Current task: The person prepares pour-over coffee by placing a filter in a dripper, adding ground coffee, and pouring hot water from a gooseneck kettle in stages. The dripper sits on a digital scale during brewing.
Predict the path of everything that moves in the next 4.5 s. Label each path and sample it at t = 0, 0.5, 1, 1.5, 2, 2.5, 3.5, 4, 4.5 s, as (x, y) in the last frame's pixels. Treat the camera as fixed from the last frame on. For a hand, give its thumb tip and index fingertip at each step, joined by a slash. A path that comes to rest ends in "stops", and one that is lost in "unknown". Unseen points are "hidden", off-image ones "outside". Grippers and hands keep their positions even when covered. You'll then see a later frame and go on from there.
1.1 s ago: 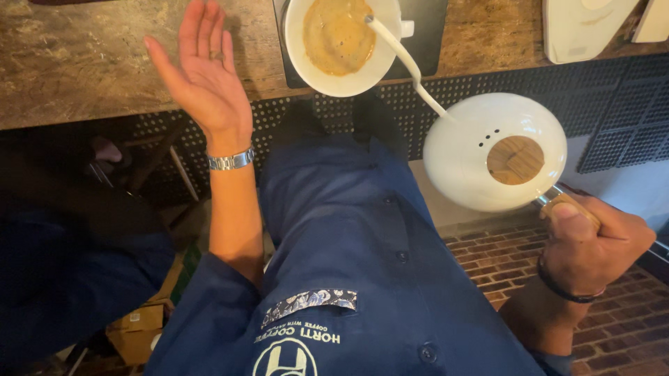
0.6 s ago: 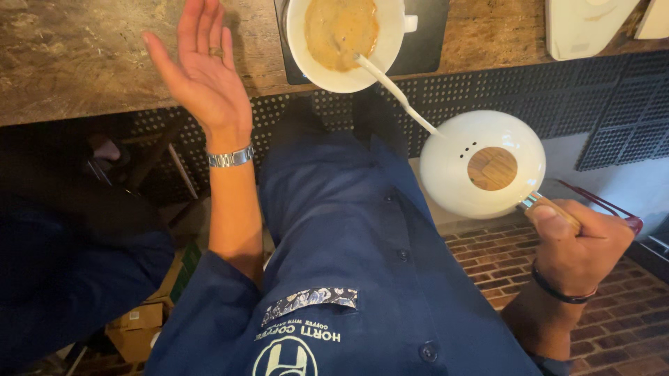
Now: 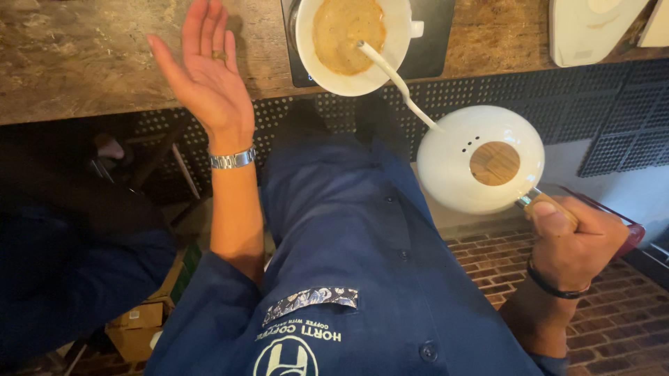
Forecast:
white gooseneck kettle with wooden handle: (481, 161) (491, 168) (602, 84) outside outside outside outside stops
left hand: (150, 51)/outside (141, 44)/outside (215, 47)/(214, 35) (260, 75)/(228, 48) (260, 68)/(223, 40) (258, 67)/(223, 43) (255, 74)/(212, 42) (257, 75)/(222, 39) (315, 170)/(320, 158)
right hand: (547, 207)/(534, 220) (597, 221)/(567, 246) outside/(635, 153) outside outside/(667, 7) outside/(654, 13) (517, 110)/(530, 107) (400, 139)/(398, 138) (296, 161)/(293, 151)

